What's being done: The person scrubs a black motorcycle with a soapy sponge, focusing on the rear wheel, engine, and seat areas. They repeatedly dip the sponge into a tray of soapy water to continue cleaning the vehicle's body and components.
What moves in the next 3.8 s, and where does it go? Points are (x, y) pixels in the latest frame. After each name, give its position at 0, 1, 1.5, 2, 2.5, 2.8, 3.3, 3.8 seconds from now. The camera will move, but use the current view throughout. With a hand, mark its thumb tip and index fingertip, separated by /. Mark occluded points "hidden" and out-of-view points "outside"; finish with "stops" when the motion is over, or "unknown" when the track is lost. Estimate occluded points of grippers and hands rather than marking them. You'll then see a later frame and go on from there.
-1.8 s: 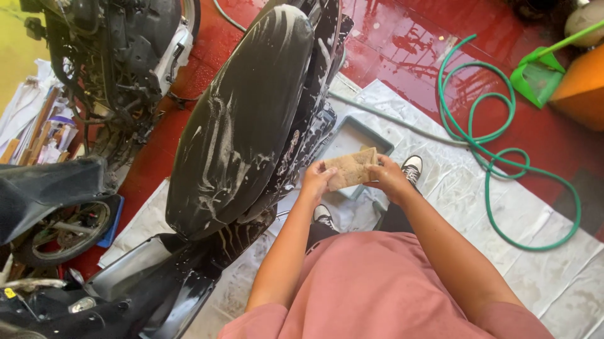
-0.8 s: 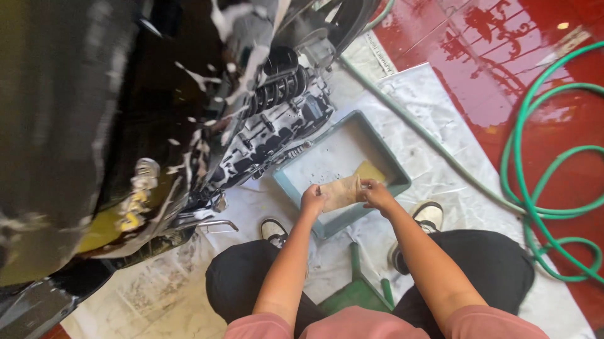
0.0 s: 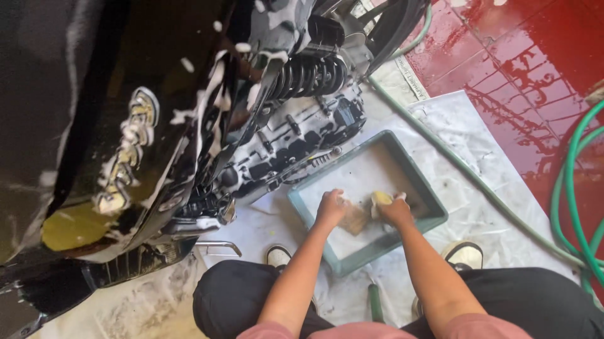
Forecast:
yellow sponge: (381, 202) (363, 201) (352, 194) (371, 173) (321, 73) (324, 71) (329, 73) (327, 87)
left hand: (347, 203)/(343, 193) (355, 221)/(352, 192) (348, 201)/(345, 179) (319, 123)/(300, 104) (327, 125)/(300, 104) (325, 125)/(302, 100) (323, 123)/(302, 98) (325, 123)/(305, 96)
right hand: (380, 204)/(396, 197) (377, 158)/(362, 157) (365, 161)/(359, 168) (383, 157)/(387, 159) (326, 85)/(334, 62) (327, 106)/(328, 87) (327, 102)/(332, 91) (319, 111)/(326, 87)

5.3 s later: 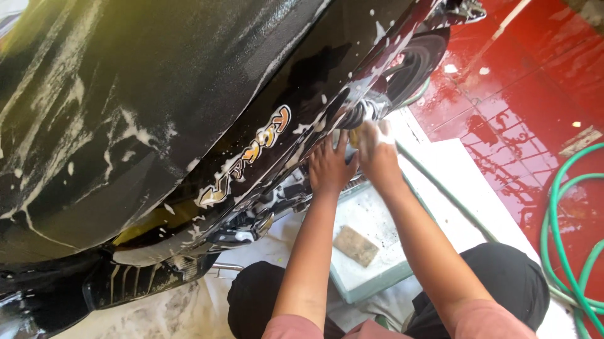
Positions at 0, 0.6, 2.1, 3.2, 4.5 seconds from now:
yellow sponge: (361, 134) (362, 136) (373, 121) (372, 152) (366, 127)
right hand: (359, 147)/(360, 125) (359, 136)/(364, 124) (375, 113)/(393, 96) (378, 158)/(381, 147) (376, 142)/(377, 127)

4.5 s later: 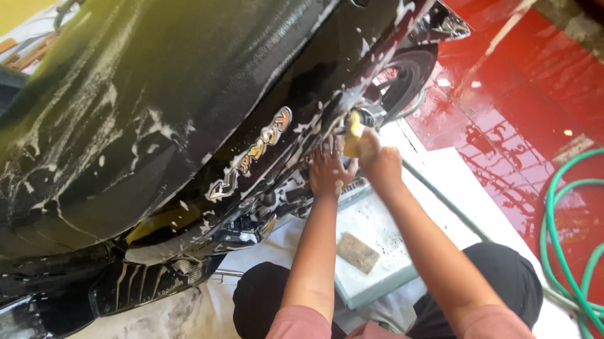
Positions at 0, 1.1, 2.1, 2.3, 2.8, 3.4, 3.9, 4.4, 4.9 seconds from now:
yellow sponge: (353, 136) (356, 129) (357, 131) (360, 153) (359, 141) (354, 144) (337, 151) (334, 153) (368, 125)
left hand: (352, 162)/(336, 141) (354, 161)/(335, 143) (355, 158)/(335, 145) (347, 157)/(337, 144) (354, 161)/(341, 147) (345, 157)/(333, 147) (330, 175)/(317, 155) (331, 171)/(323, 156) (354, 161)/(329, 146)
right hand: (363, 149)/(363, 135) (360, 121)/(361, 126) (360, 129)/(359, 118) (368, 159)/(369, 149) (362, 140)/(366, 136) (359, 143)/(364, 131) (347, 144)/(343, 141) (347, 151)/(346, 148) (380, 129)/(382, 105)

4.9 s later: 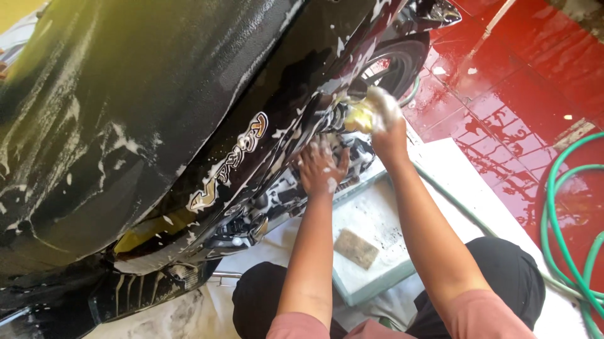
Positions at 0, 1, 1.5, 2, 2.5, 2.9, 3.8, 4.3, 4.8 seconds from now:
yellow sponge: (361, 116) (353, 115) (352, 112) (353, 120) (367, 142) (370, 96) (403, 110) (410, 147) (389, 233)
left hand: (349, 154)/(324, 139) (345, 152)/(321, 141) (343, 150)/(321, 138) (343, 153)/(321, 141) (348, 161)/(330, 152) (341, 144)/(344, 123) (343, 142)/(344, 130) (347, 141)/(345, 127) (380, 226)/(367, 214)
right hand: (374, 119)/(374, 94) (350, 125)/(360, 101) (348, 131)/(352, 115) (351, 136)/(355, 114) (377, 162)/(373, 155) (369, 109)/(366, 87) (400, 127)/(405, 113) (411, 166)/(416, 146) (394, 244)/(397, 225)

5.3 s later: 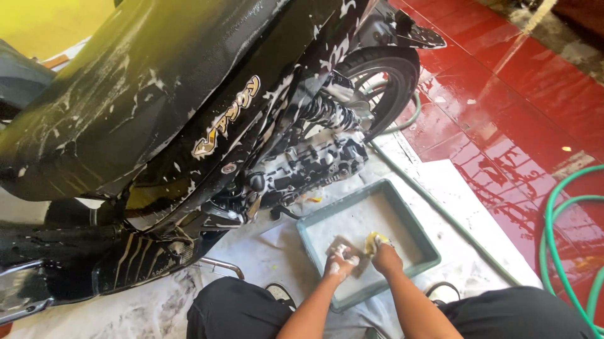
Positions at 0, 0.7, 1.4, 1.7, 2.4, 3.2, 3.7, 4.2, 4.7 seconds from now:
yellow sponge: (374, 243) (365, 250) (400, 171) (421, 52) (366, 55) (353, 87) (344, 107) (334, 117) (348, 156)
left hand: (356, 258)/(349, 250) (352, 263)/(343, 254) (343, 140)/(337, 113) (335, 77)/(349, 17) (344, 58)/(346, 8) (341, 68)/(358, 26) (326, 183)/(331, 167) (330, 191)/(321, 168) (305, 200)/(299, 180)
right hand: (372, 254)/(378, 237) (367, 254)/(374, 259) (392, 176)/(404, 158) (411, 69)/(427, 52) (358, 71)/(357, 64) (349, 128)/(345, 119) (341, 115)/(337, 106) (332, 122)/(332, 120) (353, 162)/(357, 157)

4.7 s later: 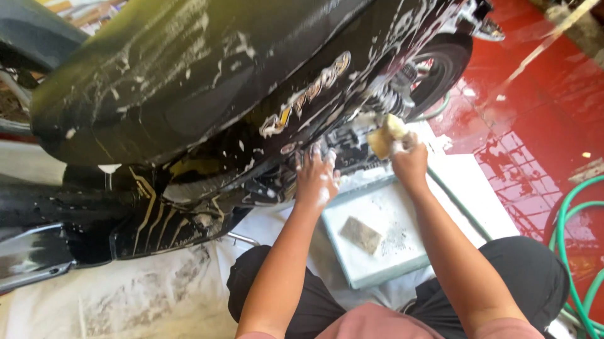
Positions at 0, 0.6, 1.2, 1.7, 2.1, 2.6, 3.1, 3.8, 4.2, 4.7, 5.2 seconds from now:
yellow sponge: (386, 136) (322, 136) (339, 125) (392, 198) (394, 231) (381, 233) (390, 204) (347, 102) (354, 98) (361, 93) (354, 113)
left hand: (335, 176)/(331, 155) (310, 189)/(307, 168) (325, 181)/(320, 159) (362, 208)/(359, 196) (375, 240)/(372, 234) (367, 255)/(360, 243) (344, 152)/(345, 144) (323, 159)/(316, 130) (321, 158)/(312, 135) (324, 162)/(315, 138) (326, 175)/(320, 148)
right hand: (392, 142)/(395, 137) (314, 139)/(310, 140) (333, 124)/(341, 120) (397, 198)/(401, 198) (392, 234)/(397, 224) (385, 240)/(383, 234) (397, 195)/(394, 198) (335, 108)/(336, 97) (323, 102)/(328, 92) (352, 97)/(347, 99) (348, 122)/(354, 125)

